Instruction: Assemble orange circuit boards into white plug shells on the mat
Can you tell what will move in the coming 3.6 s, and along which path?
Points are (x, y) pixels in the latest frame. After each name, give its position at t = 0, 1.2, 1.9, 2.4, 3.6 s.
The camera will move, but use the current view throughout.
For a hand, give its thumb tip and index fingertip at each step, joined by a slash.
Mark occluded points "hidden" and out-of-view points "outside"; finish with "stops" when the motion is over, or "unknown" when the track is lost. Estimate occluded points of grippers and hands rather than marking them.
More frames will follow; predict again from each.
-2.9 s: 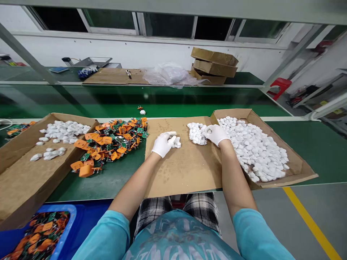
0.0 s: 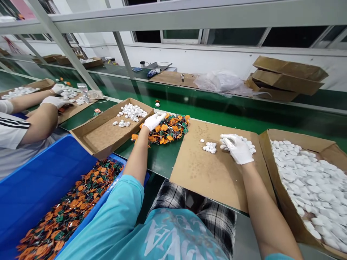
orange circuit board assembly: hidden hidden (215, 147) (222, 154) (223, 140)
left hand: (166, 117)/(164, 115) (190, 117)/(189, 117) (227, 140)/(216, 148) (230, 152)/(226, 151) (219, 138)/(220, 134)
right hand: (222, 138)/(219, 138) (217, 140)/(215, 137) (220, 144)/(218, 136) unknown

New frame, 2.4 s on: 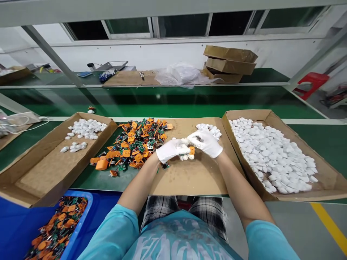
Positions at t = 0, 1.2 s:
orange circuit board assembly: (190, 150) (189, 136)
left hand: (195, 147)/(195, 145) (184, 135)/(185, 130)

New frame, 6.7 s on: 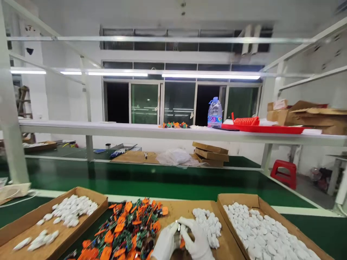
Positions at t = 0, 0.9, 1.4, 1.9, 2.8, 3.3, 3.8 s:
orange circuit board assembly: (181, 238) (182, 232) (185, 236) (184, 228) (181, 244) (180, 251) (179, 226)
white plug shell: hidden hidden hidden hidden (183, 230) (185, 232) (187, 221)
left hand: (182, 223)/(182, 228) (178, 221)/(181, 216) (183, 222)/(185, 222) (187, 230)/(187, 220) (183, 220)/(181, 234) (183, 221)/(186, 239) unknown
right hand: (179, 211)/(180, 202) (185, 221)/(185, 211) (182, 229)/(180, 221) unknown

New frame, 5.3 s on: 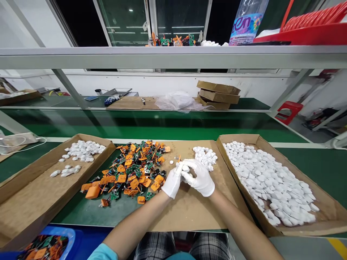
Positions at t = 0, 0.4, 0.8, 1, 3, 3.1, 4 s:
white plug shell: (185, 168) (185, 168) (185, 168) (185, 168) hidden hidden (193, 167)

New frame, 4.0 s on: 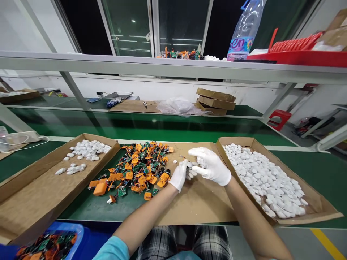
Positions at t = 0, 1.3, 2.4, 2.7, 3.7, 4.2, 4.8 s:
orange circuit board assembly: hidden (185, 160) (185, 165) (183, 161) (180, 166) (180, 167) (174, 164)
white plug shell: (200, 161) (193, 166) (190, 169) (189, 170) (188, 171) hidden hidden
right hand: (189, 165)/(183, 154) (188, 169)/(185, 160) (189, 167)/(184, 165) (186, 172)/(184, 163) (187, 175)/(184, 166) (187, 171)/(187, 160) (184, 172)/(183, 162)

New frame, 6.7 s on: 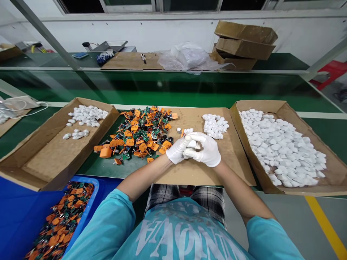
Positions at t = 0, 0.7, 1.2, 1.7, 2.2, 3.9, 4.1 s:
left hand: (190, 134)/(191, 148) (194, 135)/(189, 135) (188, 131)/(192, 150) (196, 140)/(199, 147) (193, 135)/(191, 139) (188, 131)/(187, 148) (186, 132)/(190, 149)
right hand: (184, 149)/(185, 136) (189, 140)/(185, 131) (186, 144)/(185, 136) (192, 142)/(191, 143) (189, 139)/(189, 130) (185, 145)/(184, 133) (185, 143)/(183, 133)

